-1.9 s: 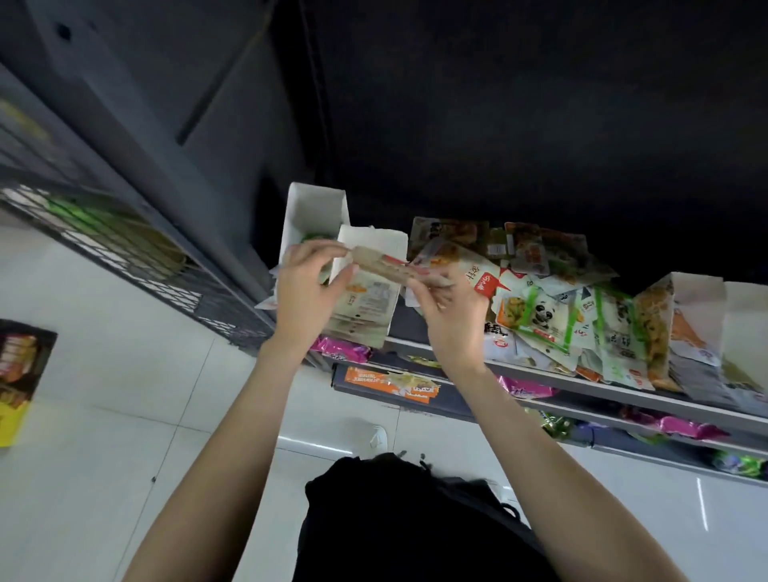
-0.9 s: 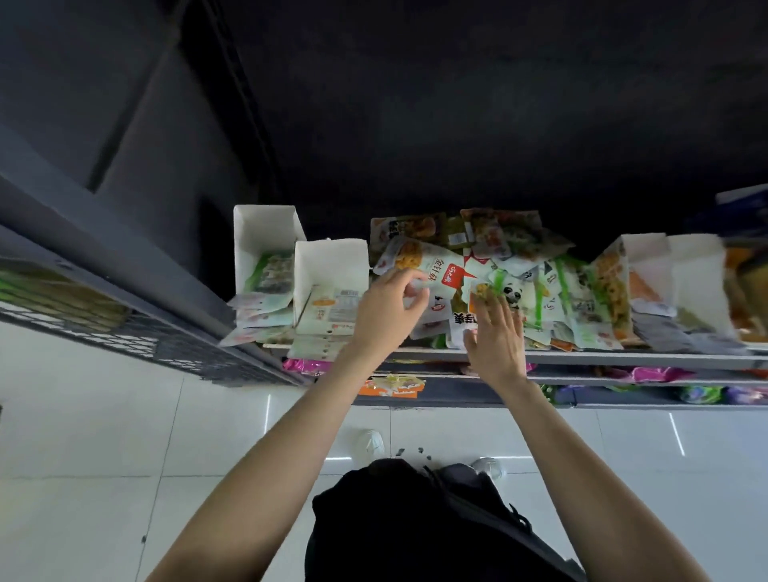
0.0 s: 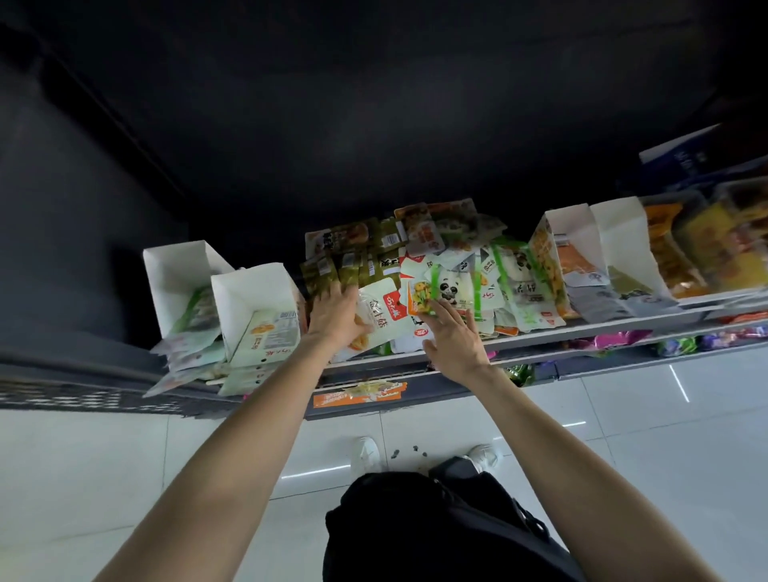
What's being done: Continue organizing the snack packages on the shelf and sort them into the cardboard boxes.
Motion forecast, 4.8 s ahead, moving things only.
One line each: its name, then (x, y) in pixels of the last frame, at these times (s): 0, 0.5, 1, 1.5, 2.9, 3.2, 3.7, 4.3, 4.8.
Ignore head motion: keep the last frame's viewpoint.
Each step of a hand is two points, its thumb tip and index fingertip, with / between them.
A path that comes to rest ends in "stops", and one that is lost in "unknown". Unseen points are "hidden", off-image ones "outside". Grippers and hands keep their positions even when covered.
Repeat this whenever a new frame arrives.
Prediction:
pale green enoki mushroom packet: (374, 318) (339, 317) (252, 330) (266, 339) stops
gold and white konjac snack packet: hidden hidden hidden hidden (358, 298) (361, 309) (445, 309) (727, 240) (631, 283)
left hand: (375, 324)/(356, 285) (310, 304)/(311, 302) (204, 336)/(197, 329) (262, 354)/(268, 335) (371, 333)/(358, 307) (358, 337)/(356, 345) (423, 300)/(411, 273) (598, 258)/(566, 225) (579, 293)/(564, 262)
right hand: (424, 335)/(417, 305) (364, 310)/(362, 298) (278, 321)/(270, 314) (346, 336)/(331, 328) (413, 329)/(405, 305) (395, 336)/(379, 305) (462, 283)/(454, 284) outside (663, 299)/(652, 296)

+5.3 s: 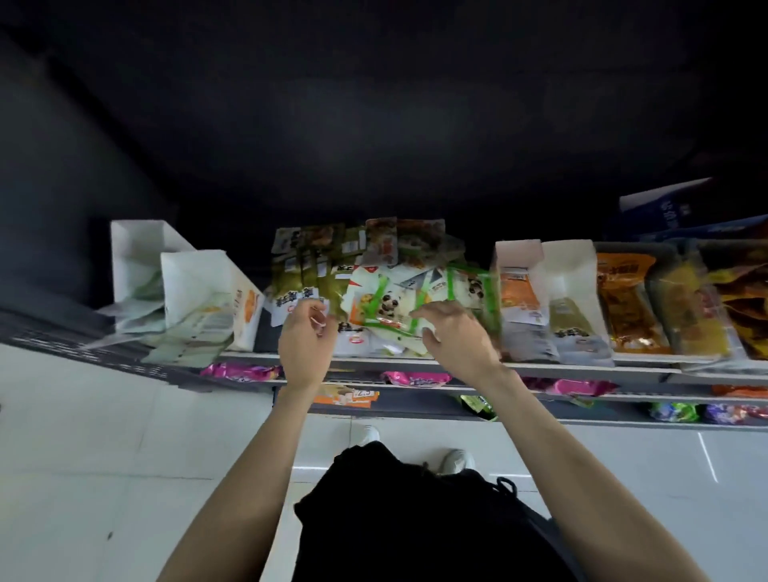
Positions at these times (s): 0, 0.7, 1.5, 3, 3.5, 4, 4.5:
gold and white konjac snack packet: (288, 289) (286, 283) (487, 341) (570, 326) stops
gold and white konjac snack packet: hidden hidden (299, 284) (299, 284) (299, 287) (285, 295) (393, 309)
left hand: (332, 313)/(324, 310) (295, 304)/(299, 304) (478, 311)/(479, 299) (314, 319)/(294, 312) (321, 328)/(310, 290) (286, 307)/(293, 306) (386, 283)/(374, 263)
right hand: (428, 328)/(411, 311) (363, 332)/(358, 305) (501, 315)/(520, 291) (398, 323)/(378, 308) (364, 332)/(358, 299) (350, 320)/(349, 287) (412, 279)/(423, 277)

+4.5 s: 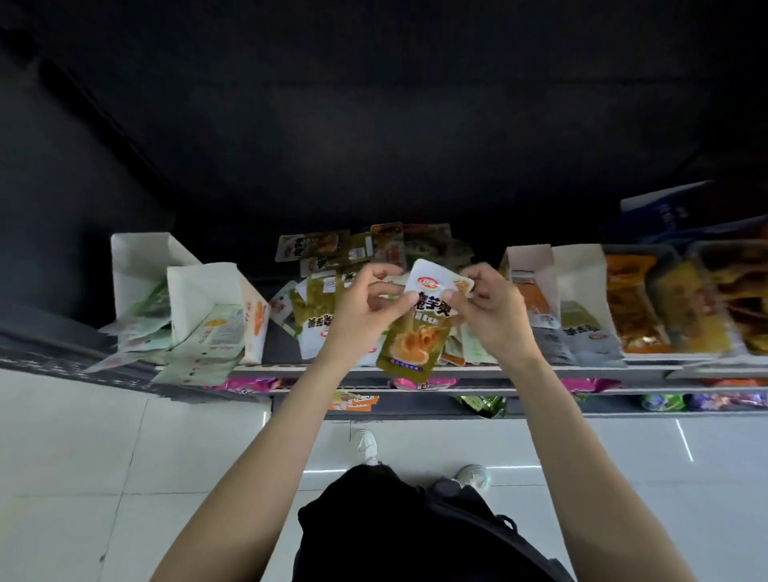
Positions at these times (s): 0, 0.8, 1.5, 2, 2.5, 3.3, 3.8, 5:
gold and white konjac snack packet: (424, 322) (585, 324) (581, 319) (581, 319) (581, 319) hidden hidden hidden
gold and white konjac snack packet: (317, 314) (317, 314) (317, 314) (310, 307) (413, 306) (582, 316) stops
gold and white konjac snack packet: hidden hidden hidden hidden hidden (334, 311) (334, 311) (298, 318)
left hand: (417, 296)/(404, 276) (530, 332)/(512, 303) (335, 328)/(316, 321) (325, 330)/(318, 318) (365, 306)/(361, 295) (529, 329)/(514, 301) (436, 320)/(427, 301) (300, 332)/(294, 355)
right hand: (442, 290)/(453, 288) (605, 338)/(601, 332) (414, 346)/(409, 308) (371, 355)/(371, 308) (435, 295)/(441, 283) (604, 324)/(595, 316) (514, 333)/(494, 320) (387, 341)/(375, 309)

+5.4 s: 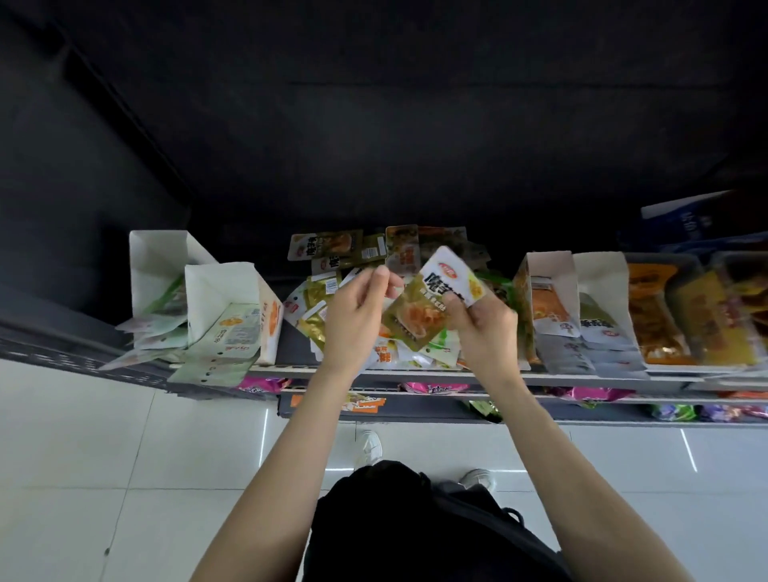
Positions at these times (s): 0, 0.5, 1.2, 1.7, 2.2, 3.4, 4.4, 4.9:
gold and white konjac snack packet: (432, 298) (673, 317) (602, 313) (598, 318) stops
green and white panda snack packet: (427, 312) (427, 312) (427, 312) (427, 312) (407, 343) (167, 303) stops
pale green enoki mushroom packet: hidden hidden hidden hidden hidden (376, 312) (430, 303) (415, 283)
left hand: (384, 270)/(403, 287) (554, 303)/(552, 294) (544, 315)/(529, 292) (415, 319)/(400, 304) (377, 360)/(383, 326) (127, 373)/(130, 363) (364, 360)/(356, 343) (387, 318)/(396, 305)
right hand: (449, 294)/(447, 306) (718, 329)/(715, 332) (617, 345)/(610, 337) (438, 331)/(446, 303) (424, 332)/(473, 296) (202, 312)/(195, 307) (432, 355)/(438, 337) (467, 314)/(466, 305)

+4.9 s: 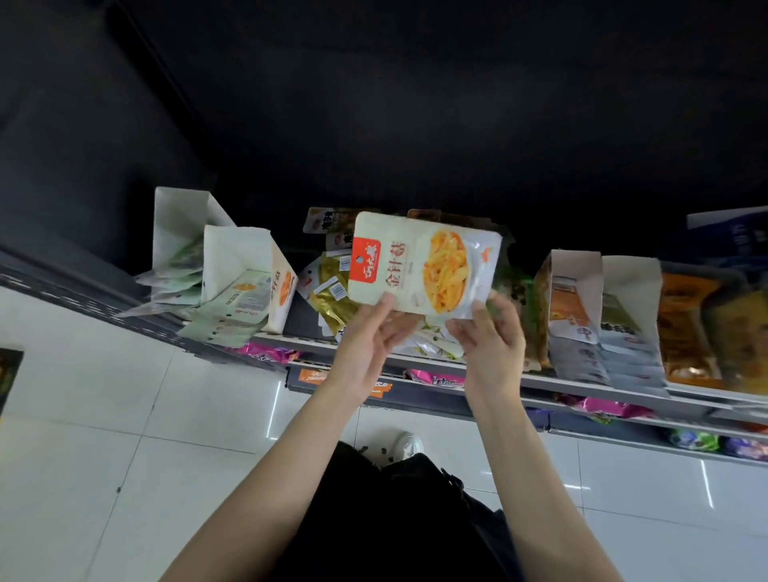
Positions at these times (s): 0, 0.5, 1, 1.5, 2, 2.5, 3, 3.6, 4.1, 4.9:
pale green enoki mushroom packet: (425, 265) (269, 264) (219, 294) (242, 294) (236, 297) (236, 297) (236, 297) (236, 297) (236, 297) hidden
gold and white konjac snack packet: (336, 302) (336, 302) (336, 302) (336, 302) (327, 302) (436, 328) (676, 309) (621, 321) stops
pale green enoki mushroom packet: hidden (455, 294) (455, 294) (455, 294) (455, 294) (455, 294) (455, 294) (455, 294) (449, 304) (318, 277)
left hand: (391, 297)/(403, 286) (240, 257)/(239, 233) (173, 284)/(174, 272) (195, 305)/(214, 285) (297, 310)/(310, 260) (414, 321)/(415, 310) (569, 325)/(540, 284) (517, 321)/(510, 298) (433, 329)/(430, 289) (261, 276)/(255, 272)
right hand: (476, 303)/(475, 294) (298, 262)/(308, 227) (235, 282)/(230, 282) (321, 340)/(324, 293) (347, 308)/(339, 300) (469, 333)/(475, 325) (734, 335)/(726, 322) (605, 330)/(588, 310) (468, 332)/(452, 305) (350, 267)/(354, 260)

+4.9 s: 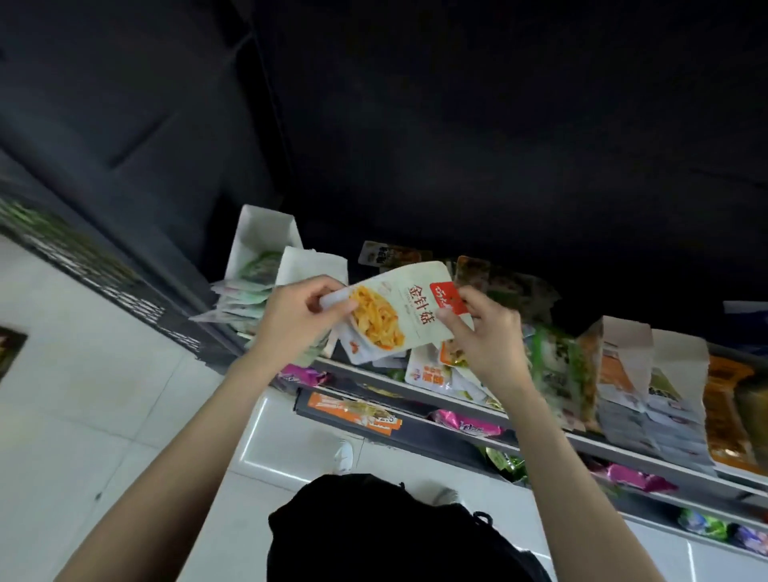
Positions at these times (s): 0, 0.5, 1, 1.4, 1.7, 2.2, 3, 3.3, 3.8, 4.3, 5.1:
pale green enoki mushroom packet: (397, 311) (299, 315) (294, 310) (301, 315) stops
white and orange vegetable snack packet: (465, 350) (465, 350) (465, 350) (465, 350) (470, 355) (501, 350) (736, 426) (724, 402) (628, 366) (626, 371) hidden
pale green enoki mushroom packet: hidden hidden hidden hidden hidden hidden (506, 346) (506, 346) (506, 346) (506, 346) (616, 372)
left hand: (354, 304)/(351, 300) (290, 367)/(288, 342) (301, 351)/(303, 333) (448, 355)/(434, 345) (447, 356)/(432, 361) (460, 348)/(452, 350) (619, 379)/(602, 352) (607, 385)/(595, 349) (599, 383)/(594, 352) (477, 370)/(474, 342) (592, 392)/(605, 347)
right hand: (440, 308)/(442, 302) (331, 297)/(305, 279) (367, 328)/(360, 316) (477, 384)/(483, 359) (474, 391)/(468, 370) (528, 359)/(534, 349) outside outside/(758, 413) (636, 409)/(617, 372) (530, 370)/(528, 341) (642, 373)/(648, 343)

